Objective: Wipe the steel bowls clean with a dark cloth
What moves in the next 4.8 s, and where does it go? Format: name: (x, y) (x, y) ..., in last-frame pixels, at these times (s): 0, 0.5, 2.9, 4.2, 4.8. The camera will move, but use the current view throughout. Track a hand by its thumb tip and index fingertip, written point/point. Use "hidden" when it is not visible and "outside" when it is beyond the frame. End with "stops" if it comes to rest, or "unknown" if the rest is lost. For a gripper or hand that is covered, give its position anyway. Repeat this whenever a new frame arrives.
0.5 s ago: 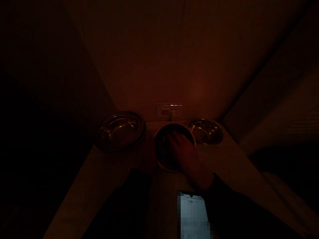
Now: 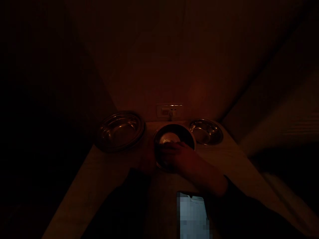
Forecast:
dark cloth: (164, 156) (172, 147) (168, 145) (166, 160) (170, 159)
round steel bowl: (175, 147) (174, 147) (175, 147) (176, 158) (175, 157)
right hand: (167, 160)/(161, 161) (173, 144)/(168, 135) (170, 146)/(164, 139) (168, 165)/(161, 166) (172, 170)/(161, 155)

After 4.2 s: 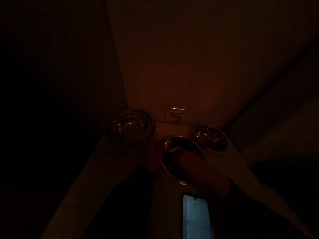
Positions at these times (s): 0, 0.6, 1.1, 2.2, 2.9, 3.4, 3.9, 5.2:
dark cloth: (172, 161) (176, 160) (175, 159) (172, 158) (173, 158) (179, 166) hidden (176, 166)
right hand: (174, 165)/(167, 165) (178, 170)/(168, 155) (174, 164)/(168, 155) (174, 164)/(167, 162) (177, 163)/(169, 163) (180, 170)/(173, 174) unknown

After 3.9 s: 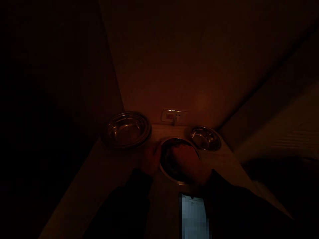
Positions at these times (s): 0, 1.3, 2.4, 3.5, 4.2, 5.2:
dark cloth: hidden (173, 167) (170, 162) (171, 159) (171, 157) (172, 163)

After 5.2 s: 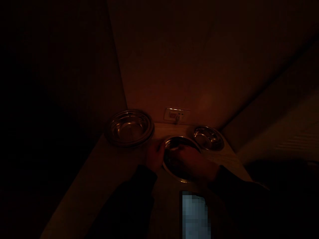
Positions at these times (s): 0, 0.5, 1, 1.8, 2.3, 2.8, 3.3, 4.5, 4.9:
dark cloth: (174, 162) (173, 160) (171, 155) (175, 164) (185, 166) (188, 152) (191, 150) (203, 164) (222, 169)
left hand: (165, 142)/(170, 141) (164, 142)/(168, 141) (163, 142)/(168, 141) (163, 142)/(166, 140) (165, 142)/(167, 141) (167, 142)/(164, 137) (181, 142)/(181, 136) (182, 142)/(171, 121) (204, 148)/(208, 144)
right hand: (176, 160)/(172, 159) (176, 162)/(170, 163) (169, 156)/(166, 155) (169, 161)/(166, 163) (184, 155)/(179, 157) (200, 148)/(191, 141) (193, 158)/(186, 145) (229, 134)/(215, 131) (249, 159)/(237, 143)

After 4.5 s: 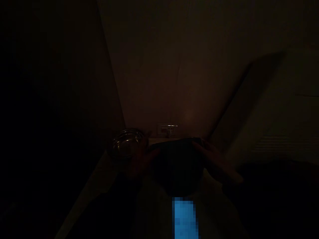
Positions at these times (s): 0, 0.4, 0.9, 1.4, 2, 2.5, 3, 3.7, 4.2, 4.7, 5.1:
dark cloth: (178, 165) (189, 166) (186, 156) (168, 173) (166, 172) (169, 171) (169, 168) (171, 167) (173, 168) (173, 167) (172, 165)
left hand: (162, 149)/(156, 135) (177, 152)/(180, 149) (155, 149)/(153, 153) (151, 160)/(153, 153) (149, 159)/(152, 153) (149, 159)/(152, 153) (149, 158)/(152, 153) (150, 157)/(153, 154) (150, 159)/(152, 153) stops
right hand: (192, 141)/(187, 140) (204, 157)/(200, 147) (194, 160)/(185, 151) (170, 181)/(167, 183) (161, 183)/(157, 185) (165, 181)/(161, 185) (172, 180)/(167, 183) (170, 182)/(165, 184) (173, 181)/(169, 184) (169, 184)/(167, 188) (171, 179)/(169, 184)

